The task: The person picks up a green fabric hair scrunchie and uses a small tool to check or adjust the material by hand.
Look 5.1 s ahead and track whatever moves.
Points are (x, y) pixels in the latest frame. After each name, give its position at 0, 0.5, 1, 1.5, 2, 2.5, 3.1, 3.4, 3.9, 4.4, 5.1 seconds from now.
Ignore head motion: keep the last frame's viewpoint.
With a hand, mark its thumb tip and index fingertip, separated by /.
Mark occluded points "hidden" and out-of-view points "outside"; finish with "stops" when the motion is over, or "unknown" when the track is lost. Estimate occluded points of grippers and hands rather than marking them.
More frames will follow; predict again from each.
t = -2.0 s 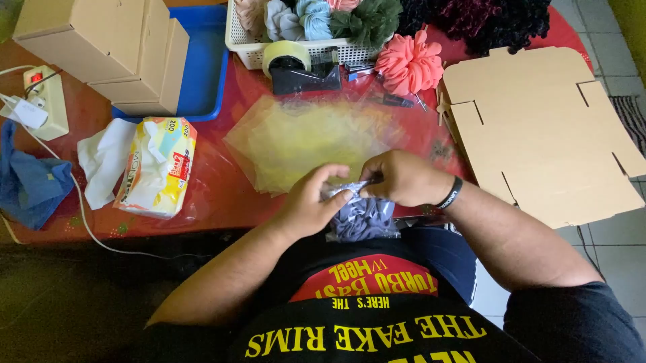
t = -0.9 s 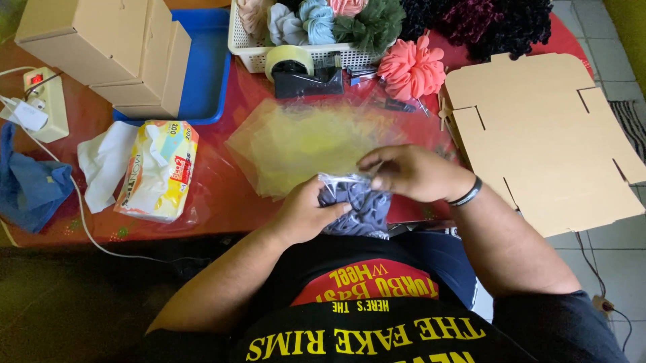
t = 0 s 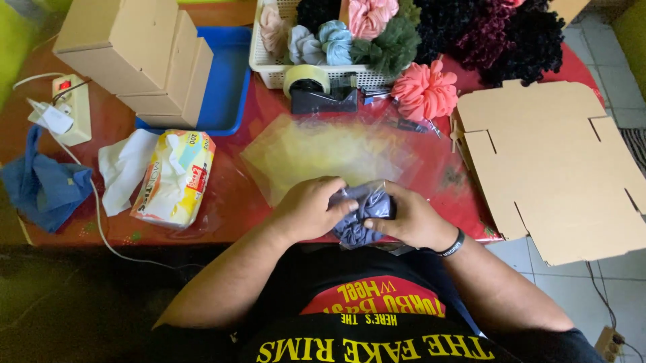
blue-grey scrunchie in clear bag: (361, 214) (205, 74) (211, 86) (194, 85) (200, 88) stops
small black thread snips: (411, 125) (411, 125) (411, 125) (411, 125) (411, 125) (411, 125) (403, 121) (403, 121) (405, 130) (404, 128) (393, 76)
pile of clear plastic bags: (328, 159) (328, 159) (328, 159) (328, 159) (330, 164) (343, 166) (350, 171) (356, 160) (352, 154) (347, 136) (316, 83)
left hand: (355, 204)/(345, 191) (191, 74)/(175, 74) (209, 95)/(200, 76) (225, 105)/(217, 96) (340, 186)/(341, 158) (323, 154)/(306, 123) (307, 146)/(294, 134) (332, 172)/(330, 135) (375, 242)/(382, 192) (379, 197)/(391, 166) (386, 184)/(396, 168)
right hand: (358, 227)/(357, 195) (403, 183)/(398, 174) (388, 190)/(384, 185) (385, 189)/(383, 185) (390, 184)/(390, 178) (371, 176)/(372, 153) (408, 131)/(409, 119) (411, 136)/(412, 122) (402, 139)/(408, 127) (398, 140)/(406, 126) outside

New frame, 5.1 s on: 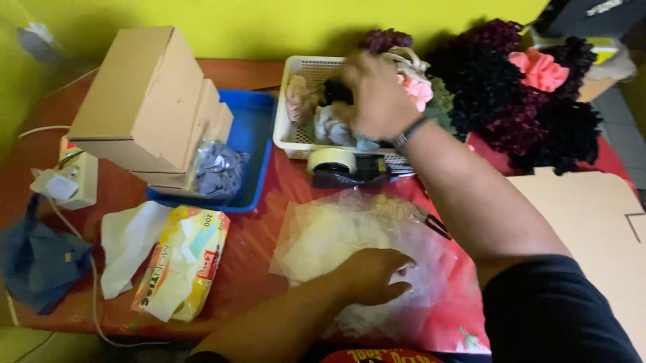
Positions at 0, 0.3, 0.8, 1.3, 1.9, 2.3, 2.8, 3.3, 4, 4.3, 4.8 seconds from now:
olive green ruffled scrunchie: (439, 96) (439, 96) (439, 96) (421, 88) (399, 80) (391, 77) (348, 180) (337, 197) (338, 195) (340, 209) (360, 220)
small black thread snips: (432, 223) (432, 223) (432, 223) (432, 223) (432, 223) (432, 223) (396, 203) (378, 193) (399, 196) (417, 195) (386, 210)
beige satin scrunchie: (406, 61) (379, 70) (311, 101) (363, 69) (389, 93) stops
left hand: (406, 287)/(413, 264) (403, 277)/(409, 256) (399, 276)/(396, 262) (397, 275)/(402, 255) (397, 276)/(403, 255) (398, 277)/(403, 256) (359, 213)/(353, 201) (345, 205)/(331, 191) (338, 200)/(329, 189) (344, 211)/(334, 200) (343, 203)/(348, 221)
right hand: (333, 109)/(337, 72) (373, 97)/(366, 86) (312, 125)/(316, 96) (382, 100)/(386, 101) (405, 83)/(396, 64) (388, 72)/(388, 53) (346, 186)/(349, 166) (379, 199)/(376, 189) (396, 202)/(390, 197) (399, 206)/(414, 193) (363, 219)/(362, 204)

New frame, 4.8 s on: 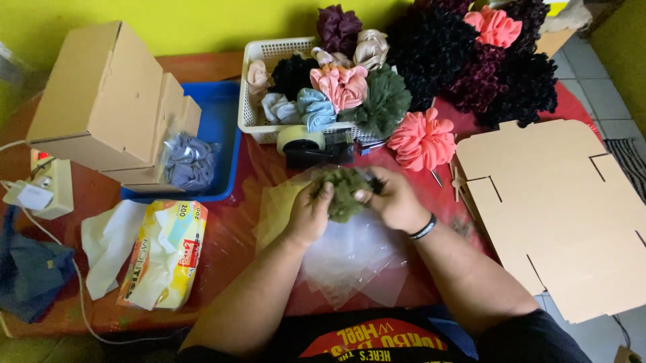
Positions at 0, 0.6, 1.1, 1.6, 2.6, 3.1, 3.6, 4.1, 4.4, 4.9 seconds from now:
small black thread snips: (374, 184) (385, 184) (376, 189) (375, 191) (376, 193) (388, 184) (378, 200) (389, 191) (396, 191) (383, 197)
left hand: (330, 177)/(336, 196) (354, 206)/(343, 185) (341, 205)/(345, 187) (363, 205)/(352, 190) (343, 201)/(340, 186) (339, 200)/(335, 186) (339, 198)/(334, 185) (344, 201)/(338, 187) (350, 204)/(342, 190) (353, 208)/(341, 191)
right hand: (352, 194)/(352, 179) (368, 189)/(369, 187) (351, 210)/(351, 188) (353, 208)/(353, 188) (352, 220)/(351, 193) (368, 196)/(369, 183) (356, 207)/(363, 198) (370, 191)/(372, 193) (375, 189)/(377, 189) (365, 196)/(367, 194)

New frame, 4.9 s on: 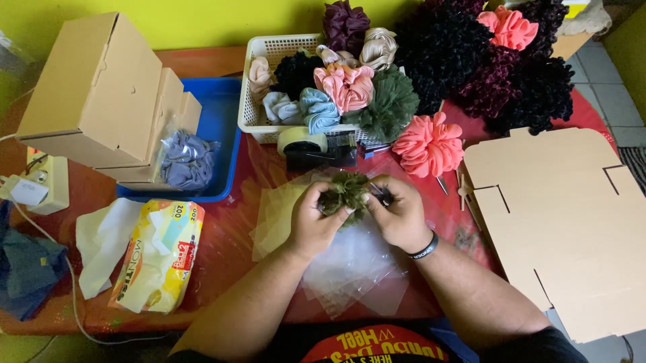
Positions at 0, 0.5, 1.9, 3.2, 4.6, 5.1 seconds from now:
olive green ruffled scrunchie: (344, 195) (336, 190) (336, 184) (325, 178) (339, 193) (338, 194)
small black thread snips: (382, 194) (374, 204) (386, 179) (368, 191) (369, 194) (365, 196)
left hand: (351, 205)/(339, 188) (338, 189)/(328, 178) (338, 187)/(325, 185) (314, 181)/(312, 170) (334, 187)/(333, 202) (333, 185)/(330, 204)
right hand: (363, 193)/(365, 191) (350, 207)/(357, 198) (370, 179)/(369, 180) (369, 190)/(354, 176) (364, 201)/(362, 178) (363, 201)/(356, 182)

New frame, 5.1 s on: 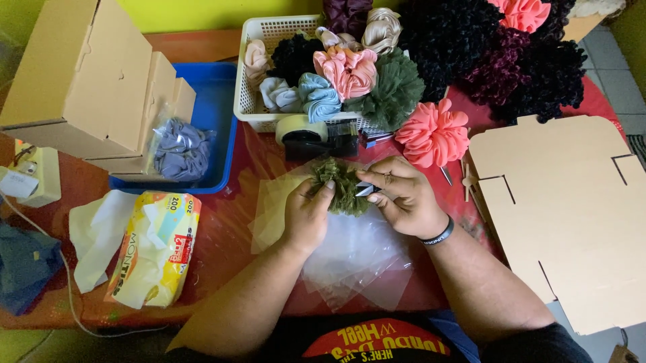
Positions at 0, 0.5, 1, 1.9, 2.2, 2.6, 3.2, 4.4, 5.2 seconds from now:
olive green ruffled scrunchie: (339, 186) (340, 185) (340, 186) (346, 183) (344, 181) (345, 182) (345, 191) (357, 189) (351, 193)
small black thread snips: (368, 189) (367, 188) (366, 188) (387, 183) (387, 184) (391, 176) (376, 191) hidden (382, 181)
left hand: (334, 177)/(332, 196) (336, 179)/(334, 193) (336, 179)/(334, 193) (348, 194)/(348, 175) (348, 203)/(332, 155) (324, 180)/(328, 170) (360, 200)/(345, 173) (358, 204)/(349, 181) (342, 188)/(345, 193)
right hand: (365, 194)/(358, 173) (364, 191)/(355, 173) (364, 190)/(355, 179) (359, 195)/(366, 158) (365, 185)/(364, 173) (373, 177)/(371, 166) (344, 205)/(347, 177) (369, 194)/(357, 169) (375, 191)/(363, 176)

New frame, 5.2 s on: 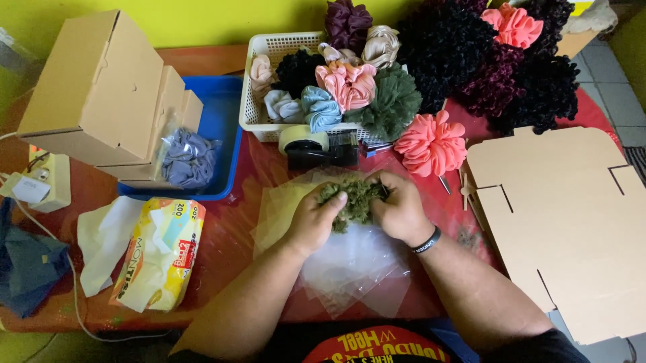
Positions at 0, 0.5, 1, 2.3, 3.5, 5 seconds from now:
left hand: (343, 196)/(346, 201) (351, 201)/(348, 197) (346, 194)/(345, 189) (350, 200)/(341, 186) (354, 202)/(351, 188) (338, 192)/(348, 188)
right hand: (375, 199)/(363, 184) (367, 206)/(357, 195) (353, 210)/(354, 188) (359, 195)/(360, 192) (359, 194)/(362, 193) (363, 189)/(364, 193)

